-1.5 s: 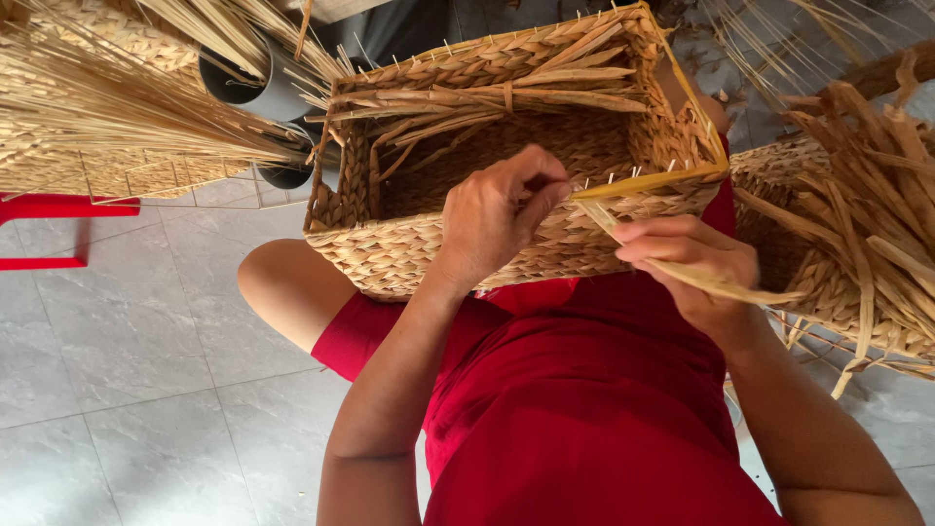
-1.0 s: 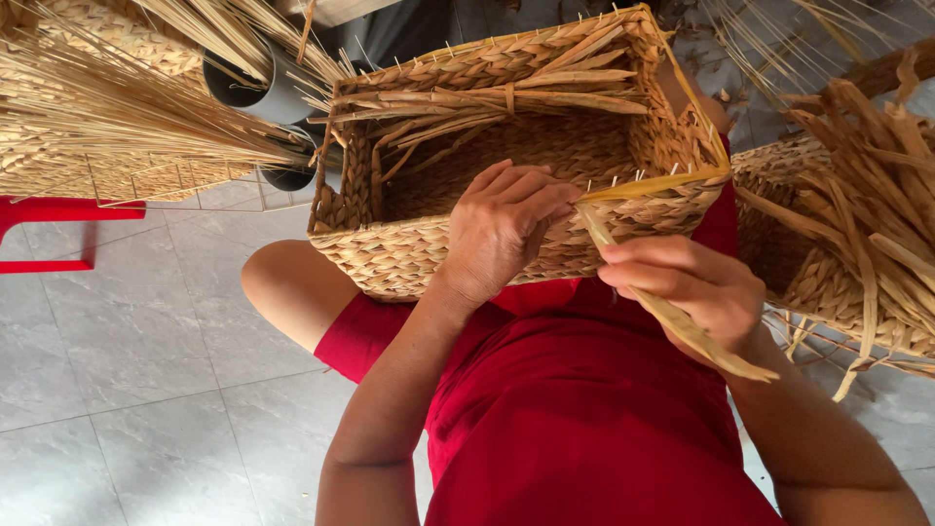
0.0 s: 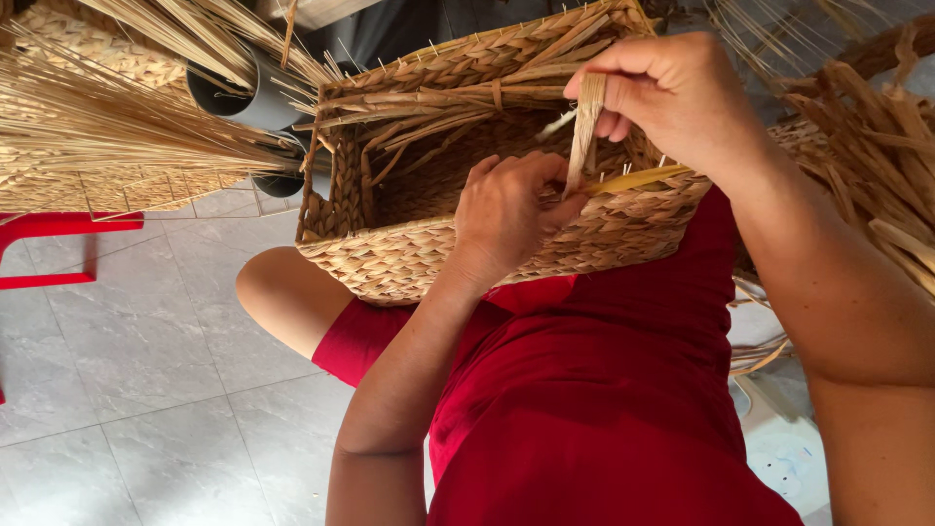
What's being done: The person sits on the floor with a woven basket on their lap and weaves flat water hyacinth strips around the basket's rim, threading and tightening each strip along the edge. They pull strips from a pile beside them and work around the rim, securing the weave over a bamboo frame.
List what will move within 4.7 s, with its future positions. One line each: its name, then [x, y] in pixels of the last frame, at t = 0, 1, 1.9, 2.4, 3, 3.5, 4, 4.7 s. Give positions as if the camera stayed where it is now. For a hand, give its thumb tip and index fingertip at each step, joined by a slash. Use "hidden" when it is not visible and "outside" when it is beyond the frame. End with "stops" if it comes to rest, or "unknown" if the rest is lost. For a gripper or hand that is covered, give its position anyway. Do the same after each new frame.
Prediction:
flat water hyacinth strip: [590, 99] [579, 152] [644, 253] [687, 234] [627, 262] [586, 91] [586, 115] [577, 159]
left hand: [584, 199]/[571, 186] [571, 202]/[557, 188] [571, 179]/[557, 188] [570, 191]/[560, 179] [573, 202]/[574, 185] [588, 194]/[571, 184] [582, 205]/[573, 189] [578, 200]/[566, 183]
right hand: [584, 82]/[574, 81] [582, 148]/[572, 138] [682, 276]/[679, 264] [650, 228]/[641, 224] [584, 241]/[573, 234] [595, 58]/[579, 46] [592, 95]/[575, 90] [579, 157]/[570, 144]

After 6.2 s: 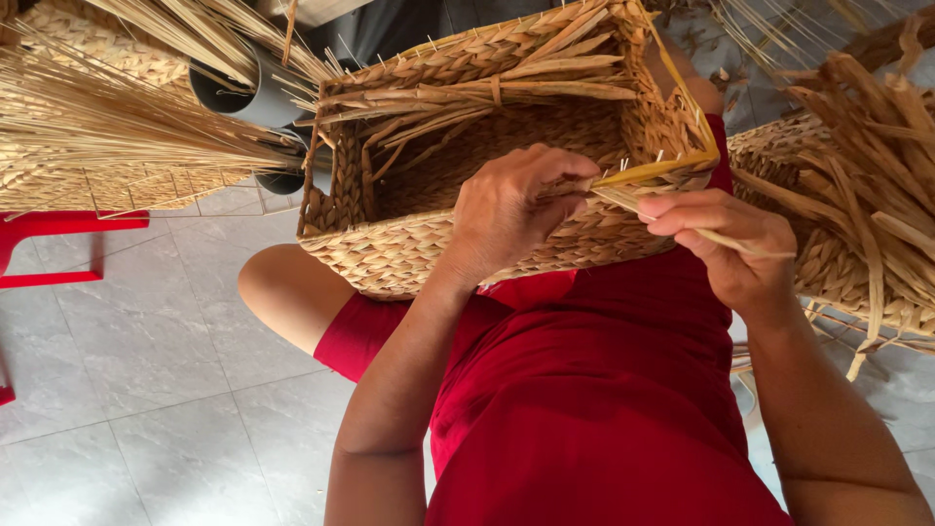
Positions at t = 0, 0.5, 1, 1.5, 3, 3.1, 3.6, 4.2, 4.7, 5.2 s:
flat water hyacinth strip: [690, 228] [667, 236] [592, 84] [610, 125] [597, 148] [599, 148] [600, 142] [635, 229] [673, 222] [611, 128]
left hand: [586, 199]/[587, 171] [588, 201]/[591, 175] [591, 170]/[578, 174] [608, 194]/[586, 178] [593, 199]/[574, 173] [589, 193]/[578, 176] [583, 172]/[575, 176] [590, 167]/[575, 177] [593, 194]/[598, 173] [596, 189]/[598, 178]
right hand: [672, 225]/[659, 221] [637, 220]/[631, 212] [594, 67]/[576, 57] [611, 102]/[595, 99] [596, 149]/[591, 135] [606, 148]/[596, 129] [605, 200]/[615, 192] [634, 222]/[622, 210] [677, 227]/[677, 220] [614, 89]/[609, 81]

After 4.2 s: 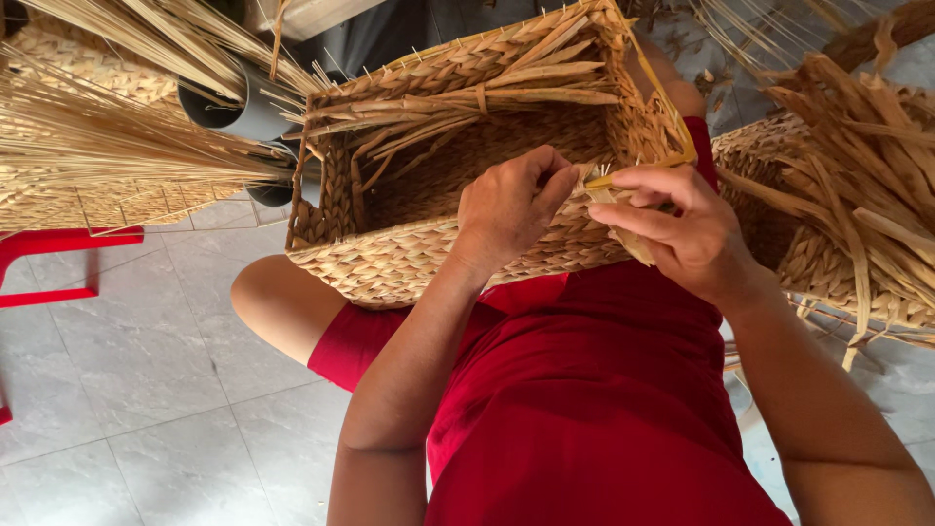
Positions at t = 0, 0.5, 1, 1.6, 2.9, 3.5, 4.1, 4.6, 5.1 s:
flat water hyacinth strip: [622, 231] [660, 223] [595, 133] [592, 140] [596, 155] [600, 153] [645, 207] [620, 162] [615, 141]
left hand: [576, 171]/[563, 182] [580, 198]/[583, 177] [582, 193]/[585, 182] [606, 189]/[595, 171] [605, 196]/[583, 173] [585, 175]/[584, 181] [595, 186]/[594, 171] [605, 193]/[603, 178] [612, 189]/[600, 171]
right hand: [622, 224]/[609, 213] [664, 228]/[663, 221] [596, 95]/[591, 87] [599, 118]/[592, 106] [612, 143]/[600, 130] [629, 197]/[621, 184] [684, 218]/[696, 218] [639, 129]/[650, 135] [621, 119]/[609, 107]

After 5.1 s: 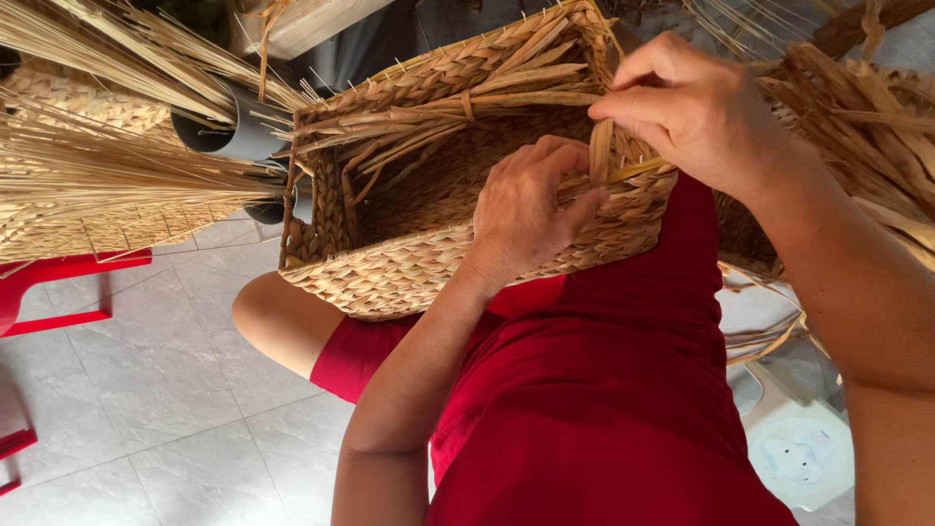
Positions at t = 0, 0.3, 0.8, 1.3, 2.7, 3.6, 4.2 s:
flat water hyacinth strip: [600, 143] [600, 153] [593, 160] [596, 169] [608, 157] [606, 162] [607, 170]
left hand: [601, 191]/[588, 173] [604, 194]/[589, 176] [598, 192]/[573, 173] [593, 188]/[578, 177] [612, 179]/[598, 170] [621, 191]/[603, 176] [615, 193]/[593, 177]
right hand: [605, 121]/[592, 110] [611, 128]/[595, 121] [603, 151]/[593, 140] [609, 172]/[605, 166] [602, 122]/[614, 126] [619, 144]/[610, 133] [625, 162]/[618, 147]

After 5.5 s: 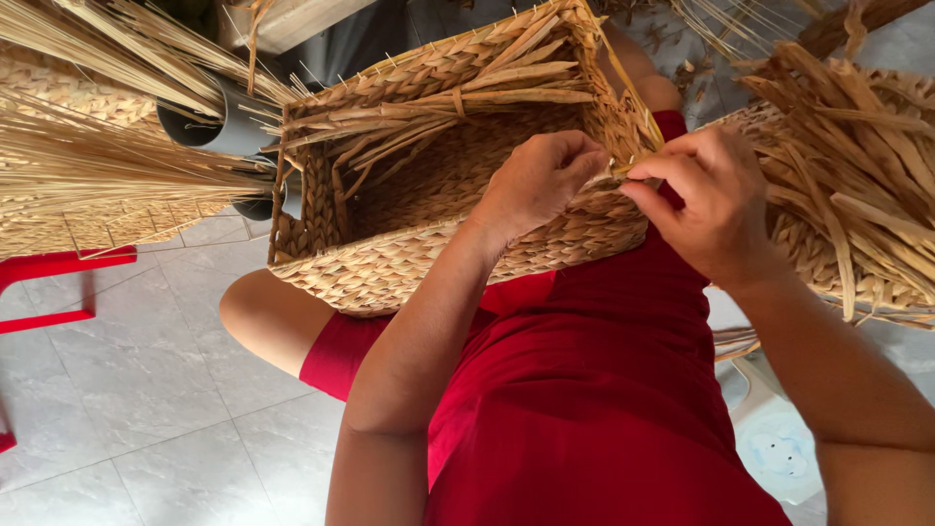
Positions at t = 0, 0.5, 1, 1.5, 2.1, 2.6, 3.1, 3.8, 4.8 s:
rectangular woven basket: [465, 161] [461, 158] [463, 158] [457, 163] [461, 160] [451, 161] [451, 165] [447, 166] [449, 175]
flat water hyacinth strip: [615, 178] [625, 179] [618, 182] [621, 157] hidden hidden hidden hidden hidden
tied bundle of hyacinth strips: [457, 102] [457, 102] [457, 102] [457, 102] [457, 102] [457, 102] [457, 102] [459, 110] [439, 170]
left hand: [604, 158]/[599, 164] [602, 162]/[593, 166] [595, 185]/[600, 167] [622, 191]/[609, 160] [465, 160]/[442, 111] unknown
right hand: [622, 184]/[640, 174] [641, 181]/[651, 175] [619, 185]/[634, 178] [629, 140]/[640, 137] [636, 109]/[648, 108] [618, 111]/[626, 116] [617, 127]/[626, 129] [626, 133]/[636, 133] [631, 116]/[623, 103]

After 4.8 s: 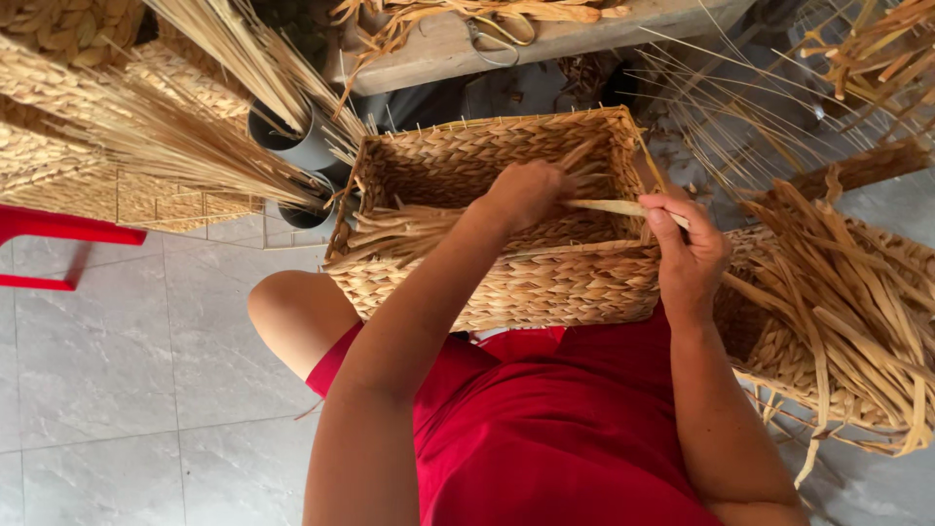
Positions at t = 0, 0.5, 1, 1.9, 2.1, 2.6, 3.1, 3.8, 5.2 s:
rectangular woven basket: [500, 219] [506, 221] [506, 221] [506, 221] [506, 221] [506, 213] [505, 211] [504, 209] [456, 224]
tied bundle of hyacinth strips: [475, 219] [468, 186] [453, 172] [489, 192] stops
long pale water hyacinth strip: [602, 206] [595, 190] [619, 238] [669, 339] [669, 317] [694, 259] [667, 249] [638, 247] [658, 298]
left hand: [576, 208]/[580, 195] [525, 187]/[545, 174] [529, 168]/[533, 144] [663, 350]/[669, 341] [649, 339]/[651, 320] [614, 254]/[630, 240] [617, 243]/[627, 230] [623, 248]/[628, 233] [584, 225]/[567, 223]
right hand: [655, 210]/[649, 198] [709, 189]/[702, 176] unknown

